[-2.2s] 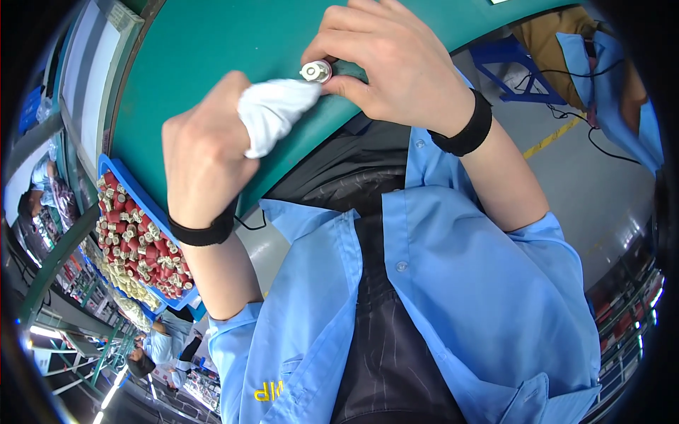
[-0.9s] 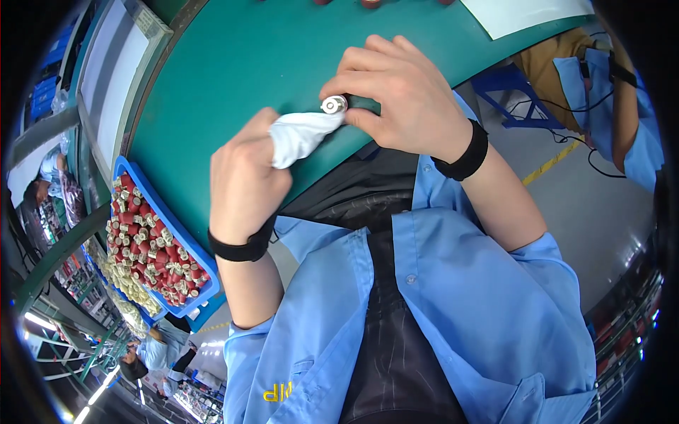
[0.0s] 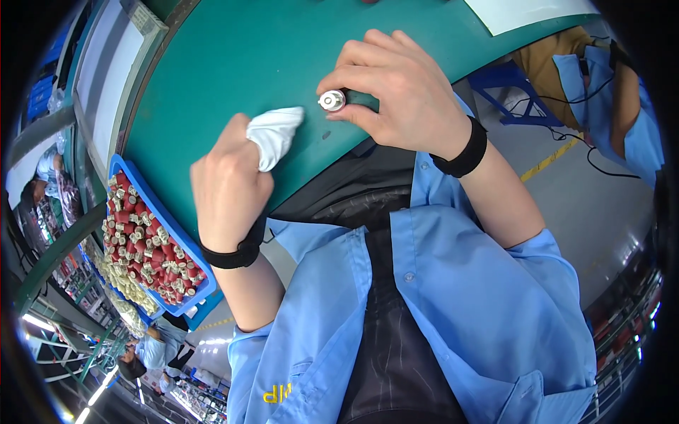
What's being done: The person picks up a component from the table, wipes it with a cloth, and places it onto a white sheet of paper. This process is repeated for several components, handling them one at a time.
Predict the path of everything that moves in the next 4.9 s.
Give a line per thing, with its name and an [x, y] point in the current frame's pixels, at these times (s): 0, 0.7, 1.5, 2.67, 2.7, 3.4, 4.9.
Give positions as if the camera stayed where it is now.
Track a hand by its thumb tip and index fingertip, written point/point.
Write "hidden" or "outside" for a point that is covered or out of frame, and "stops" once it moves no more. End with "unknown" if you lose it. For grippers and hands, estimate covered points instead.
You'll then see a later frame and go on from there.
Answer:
white cloth: [273, 132] [324, 130] [298, 138] [308, 133] [297, 133] [287, 152] [272, 127]
left hand: [265, 153]/[273, 141] [295, 157]/[308, 144] [271, 153]/[286, 138] [284, 148]/[309, 128] [276, 147]/[299, 126] [261, 155]/[279, 137] [267, 147]/[283, 128]

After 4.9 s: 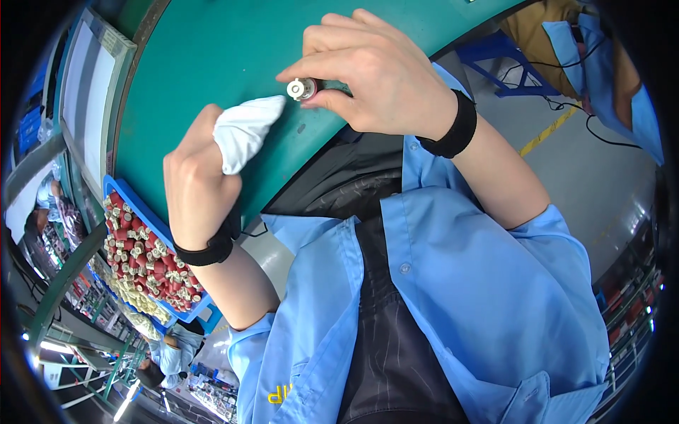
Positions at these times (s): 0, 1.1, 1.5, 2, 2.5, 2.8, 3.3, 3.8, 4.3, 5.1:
white cloth: [245, 128] [213, 96] [137, 59] [143, 59] [143, 61] [151, 57] stops
red and silver component: [301, 89] [308, 84] [314, 74] outside outside stops
red and silver component: hidden hidden hidden hidden hidden hidden hidden outside outside [343, 13]
left hand: [244, 149]/[256, 129] [205, 120]/[218, 95] [149, 60]/[157, 39] [150, 59]/[156, 41] [151, 61]/[155, 46] [158, 58]/[162, 45] unknown
right hand: [316, 97]/[301, 80] [321, 91]/[310, 84] [326, 89]/[312, 75] outside outside unknown

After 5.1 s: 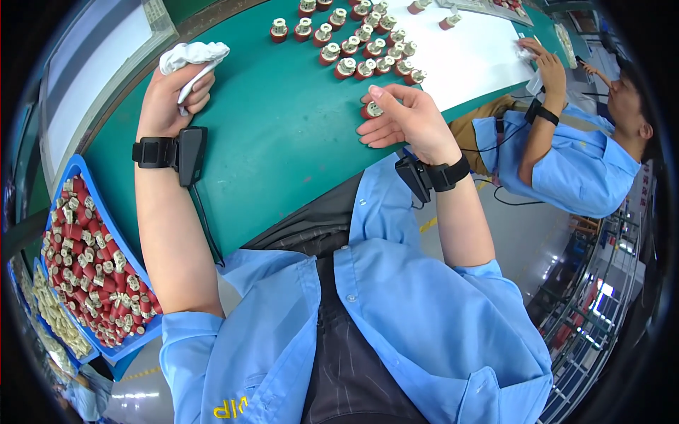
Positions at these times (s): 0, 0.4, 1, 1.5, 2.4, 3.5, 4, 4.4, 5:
white cloth: [192, 57] [193, 61] [296, 118] [291, 124] [290, 124] [280, 106] [310, 130] [317, 142] [304, 128]
red and silver component: [372, 109] [369, 112] [348, 133] stops
left hand: [201, 58]/[207, 55] [202, 63]/[208, 59] [275, 126]/[284, 125] [276, 130]/[288, 130] [270, 126]/[283, 126] [273, 118]/[289, 115] [284, 127]/[290, 127] [285, 136]/[292, 138] [282, 128]/[292, 129]
right hand: [375, 88]/[366, 105] [369, 90]/[364, 105] [338, 116]/[336, 133] [337, 117]/[339, 134] [346, 120]/[349, 133] [344, 123]/[342, 132] stops

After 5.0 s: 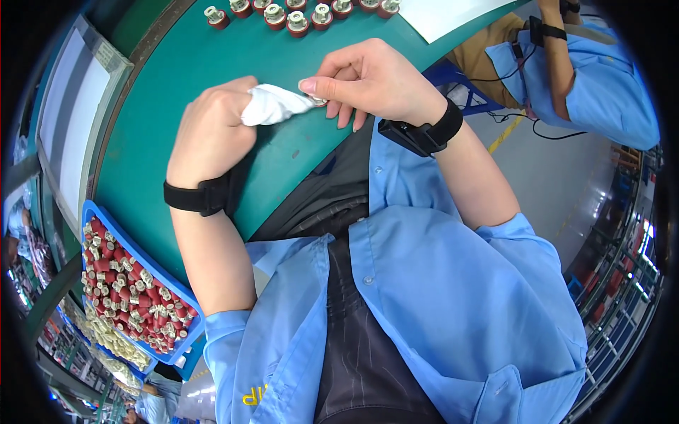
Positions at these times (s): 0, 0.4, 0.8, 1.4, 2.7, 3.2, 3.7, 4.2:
white cloth: [274, 105] [262, 101] [262, 100] [292, 110] [162, 74] [151, 72] [154, 74] [156, 72]
red and silver component: [317, 101] [316, 101] [317, 100] hidden [336, 49] [346, 29] stops
left hand: [250, 114]/[261, 111] [246, 113]/[255, 109] [251, 114]/[264, 107] [261, 120]/[281, 111] [178, 79]/[186, 72] [161, 75]/[169, 68] [167, 75]/[171, 75] [169, 73]/[175, 70]
right hand: [305, 87]/[317, 98] [304, 86]/[315, 96] [305, 85]/[315, 97] [305, 87]/[315, 97] [332, 46]/[327, 54] [344, 15]/[348, 29] [359, 12]/[370, 15] outside

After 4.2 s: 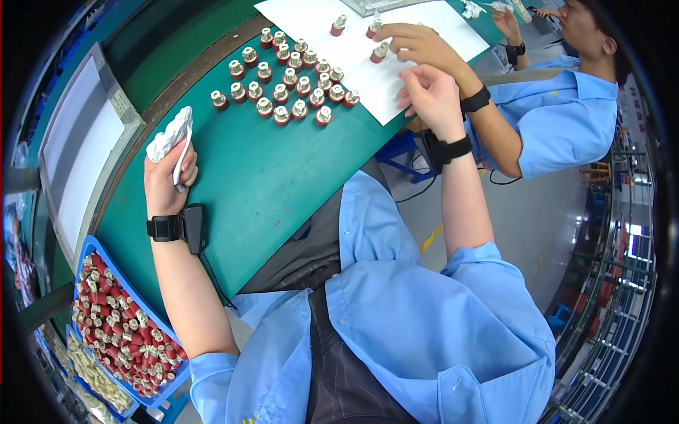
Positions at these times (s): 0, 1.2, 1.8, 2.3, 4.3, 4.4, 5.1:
white cloth: [171, 136] [174, 135] [193, 164] [269, 189] [257, 171] [256, 171] [249, 168]
red and silver component: [379, 52] [379, 54] [300, 166] [291, 167] stops
left hand: [182, 139]/[186, 137] [184, 141]/[189, 136] [213, 153]/[214, 150] [278, 194]/[276, 194] [244, 179]/[249, 178] stops
right hand: [402, 72]/[401, 77] [375, 39]/[374, 53] [294, 151]/[296, 165] [281, 154]/[291, 169] [282, 153]/[293, 164] [283, 152]/[293, 163] [284, 161]/[291, 165]

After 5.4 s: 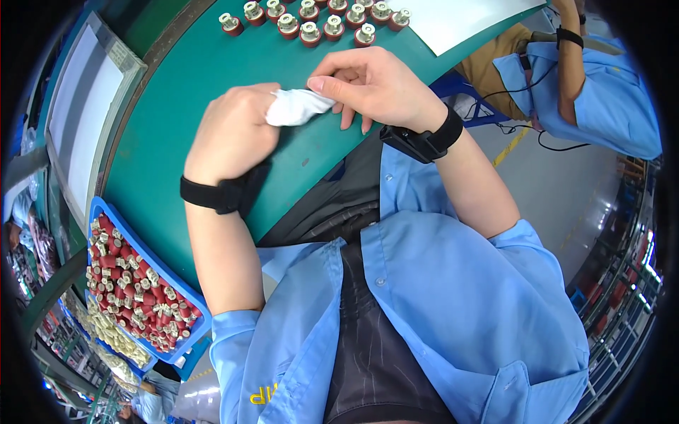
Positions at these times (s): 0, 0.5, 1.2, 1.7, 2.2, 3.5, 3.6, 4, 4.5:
white cloth: [273, 99] [274, 101] [287, 108] [203, 75] [207, 71] [212, 72] stops
red and silver component: [321, 94] [323, 93] [325, 76] [326, 65] [327, 46] stops
right hand: [315, 86]/[322, 95] [312, 83]/[328, 98] [310, 87]/[312, 92] [322, 57]/[324, 63] [341, 32]/[339, 27] outside outside outside outside

